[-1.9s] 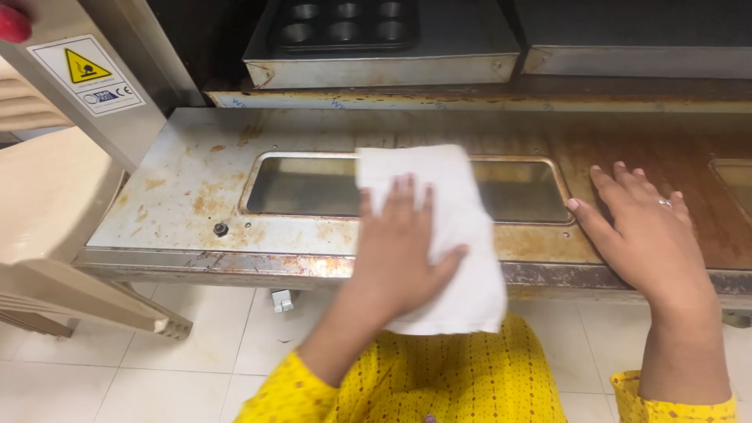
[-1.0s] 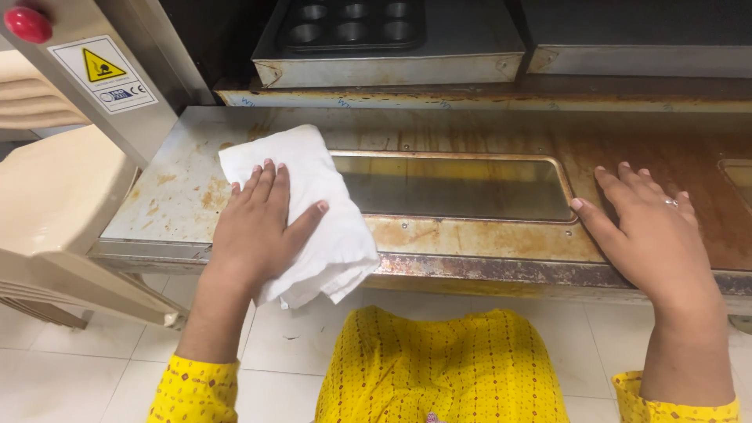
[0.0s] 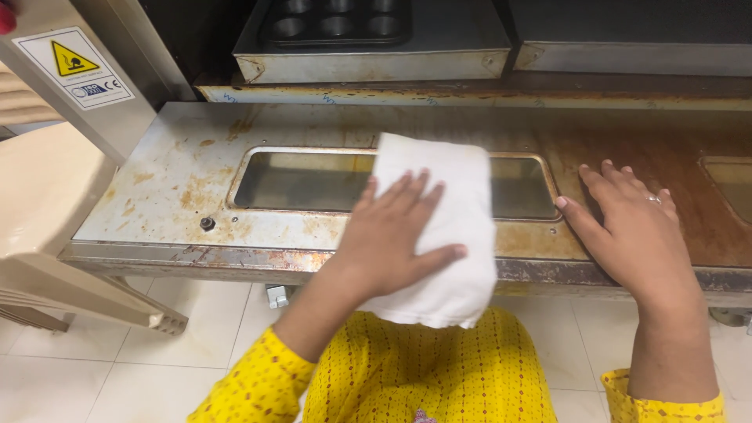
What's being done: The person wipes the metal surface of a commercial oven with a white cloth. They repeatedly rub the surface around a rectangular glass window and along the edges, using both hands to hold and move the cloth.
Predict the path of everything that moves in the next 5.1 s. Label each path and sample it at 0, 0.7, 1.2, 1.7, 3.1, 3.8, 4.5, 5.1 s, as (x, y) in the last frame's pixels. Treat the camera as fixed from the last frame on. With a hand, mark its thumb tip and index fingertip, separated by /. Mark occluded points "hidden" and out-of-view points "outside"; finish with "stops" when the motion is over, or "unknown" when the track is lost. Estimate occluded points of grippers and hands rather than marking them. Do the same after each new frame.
white cloth: (431, 230) (341, 216) (523, 231) (448, 223) (496, 200) (685, 200) (531, 207) (625, 211)
left hand: (464, 249)/(439, 180) (377, 212)/(332, 160) (570, 223)/(524, 161) (363, 174)/(321, 139) (366, 192)/(331, 155) (368, 190)/(333, 155) stops
right hand: (564, 204)/(587, 169) (564, 202)/(589, 170) (598, 185)/(598, 168) (390, 255)/(397, 189) (454, 221)/(440, 169) (621, 185)/(657, 148) (500, 214)/(508, 172) (564, 204)/(600, 163)

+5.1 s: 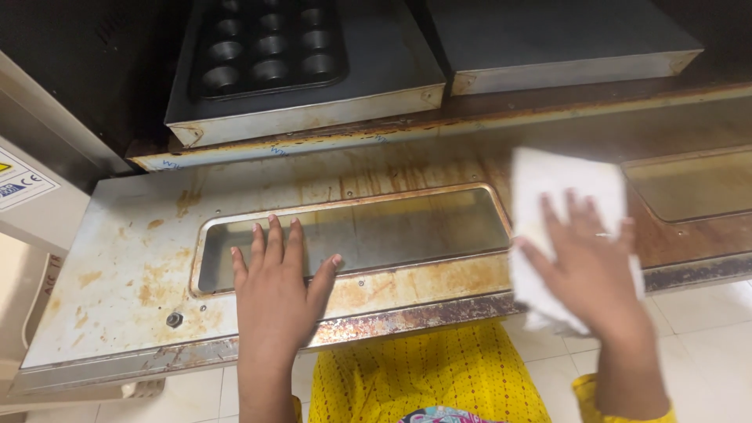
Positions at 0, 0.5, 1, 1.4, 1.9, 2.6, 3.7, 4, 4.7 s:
white cloth: (573, 241) (441, 269) (612, 222) (477, 256) (491, 245) (551, 233) (466, 250) (476, 253) (479, 248)
left hand: (336, 258)/(290, 222) (334, 261)/(292, 224) (332, 258)/(289, 221) (334, 259)/(290, 223) (332, 260)/(289, 222) (332, 260)/(289, 223) (332, 262)/(289, 224) (332, 262)/(288, 224) (334, 260)/(276, 213)
right hand: (520, 240)/(545, 194) (410, 289)/(411, 231) (562, 219)/(587, 180) (431, 270)/(444, 214) (461, 254)/(464, 206) (505, 238)/(521, 189) (425, 271)/(426, 216) (447, 271)/(444, 218) (430, 256)/(446, 206)

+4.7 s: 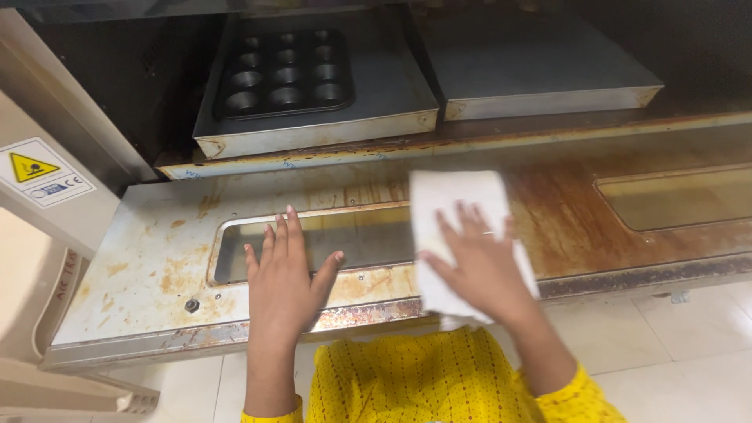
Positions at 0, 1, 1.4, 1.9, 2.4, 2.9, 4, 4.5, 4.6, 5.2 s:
white cloth: (468, 247) (367, 261) (195, 259) (179, 245) (367, 244) (186, 249) (222, 286) (360, 268) (376, 273) (248, 276)
left hand: (338, 254)/(288, 212) (408, 261)/(374, 212) (239, 239)/(195, 210) (225, 226)/(183, 197) (407, 252)/(388, 201) (235, 235)/(190, 204) (270, 267)/(226, 238) (404, 270)/(372, 224) (414, 278)/(389, 229) (286, 266)/(255, 230)
right hand: (424, 253)/(439, 211) (469, 239)/(478, 203) (466, 242)/(474, 206) stops

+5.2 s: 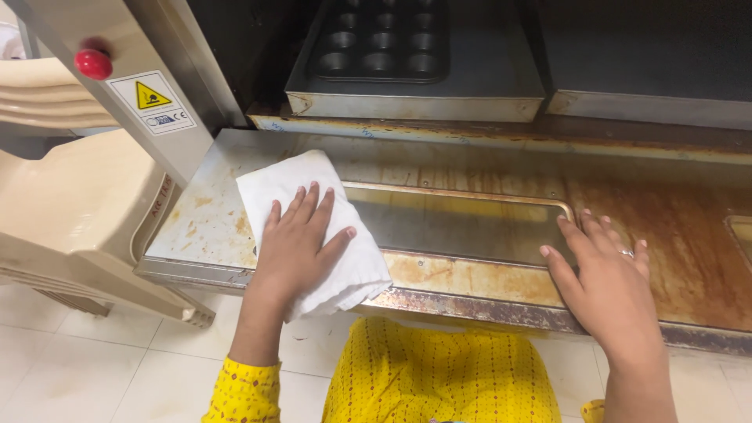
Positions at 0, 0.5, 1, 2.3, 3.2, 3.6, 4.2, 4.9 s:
white cloth: (311, 233) (441, 254) (412, 245) (502, 265) (727, 257) (561, 260) (750, 226) (611, 255)
left hand: (349, 232)/(326, 190) (491, 266)/(461, 209) (454, 252)/(429, 201) (426, 218)/(392, 172) (404, 226)/(366, 186) (480, 252)/(442, 194) (483, 255)/(442, 202) (487, 256)/(444, 203)
right hand: (547, 252)/(565, 219) (547, 253)/(565, 220) (546, 254)/(564, 221) (457, 287)/(462, 231) (688, 255)/(718, 228) (511, 283)/(525, 224) (702, 225)/(715, 187) (556, 258)/(580, 211)

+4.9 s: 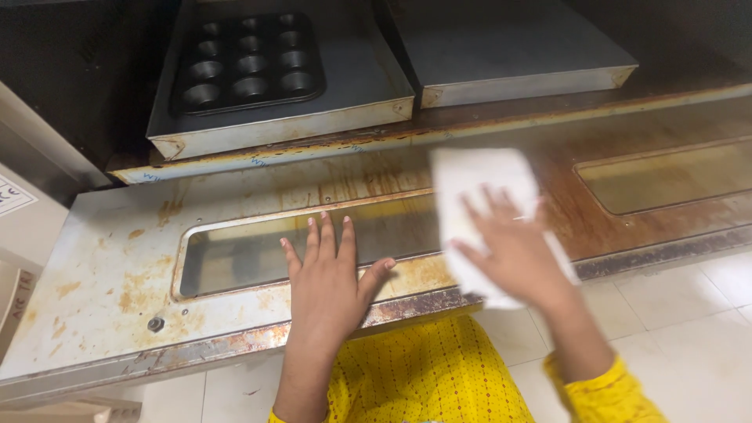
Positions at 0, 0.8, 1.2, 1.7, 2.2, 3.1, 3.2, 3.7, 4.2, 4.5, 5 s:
white cloth: (496, 227) (618, 211) (465, 244) (469, 243) (461, 235) (377, 257) (409, 254) (230, 263) (262, 253) (390, 248) (184, 261)
left hand: (392, 260)/(341, 219) (394, 264)/(339, 217) (396, 264)/(340, 218) (397, 266)/(340, 219) (398, 265)/(342, 219) (453, 269)/(399, 213) (483, 277)/(433, 217) (300, 250)/(236, 214) (327, 244)/(268, 206) (451, 275)/(419, 211) (246, 261)/(211, 215)
right hand: (454, 242)/(463, 194) (575, 216)/(598, 183) (438, 273)/(434, 222) (435, 262)/(445, 211) (429, 253)/(443, 202) (480, 210)/(497, 176) (477, 218)/(492, 185) (476, 222)/(486, 189) stops

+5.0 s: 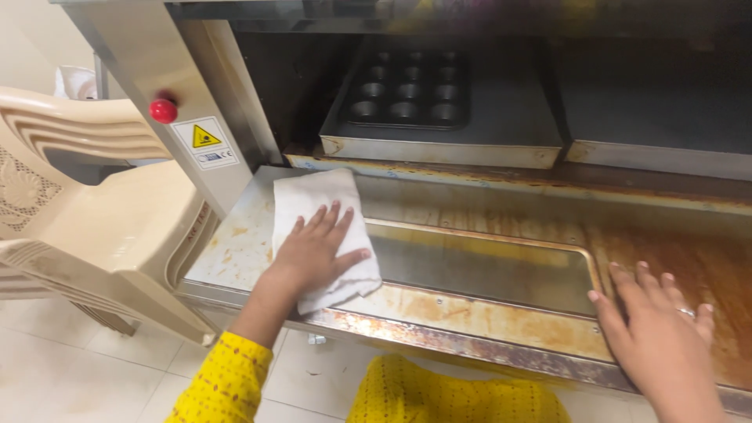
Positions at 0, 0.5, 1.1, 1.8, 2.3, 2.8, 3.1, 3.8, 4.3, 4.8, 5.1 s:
white cloth: (323, 239) (255, 227) (300, 284) (279, 265) (266, 278) (267, 259) (268, 262) (394, 292) (327, 240) (257, 237) (231, 280)
left hand: (368, 255)/(351, 209) (287, 236)/(281, 204) (328, 290)/(339, 261) (318, 257)/(307, 229) (299, 290)/(293, 246) (302, 251)/(294, 219) (302, 261)/(292, 229) (432, 313)/(435, 263) (376, 244)/(360, 201) (294, 231)/(281, 204) (267, 278)/(256, 245)

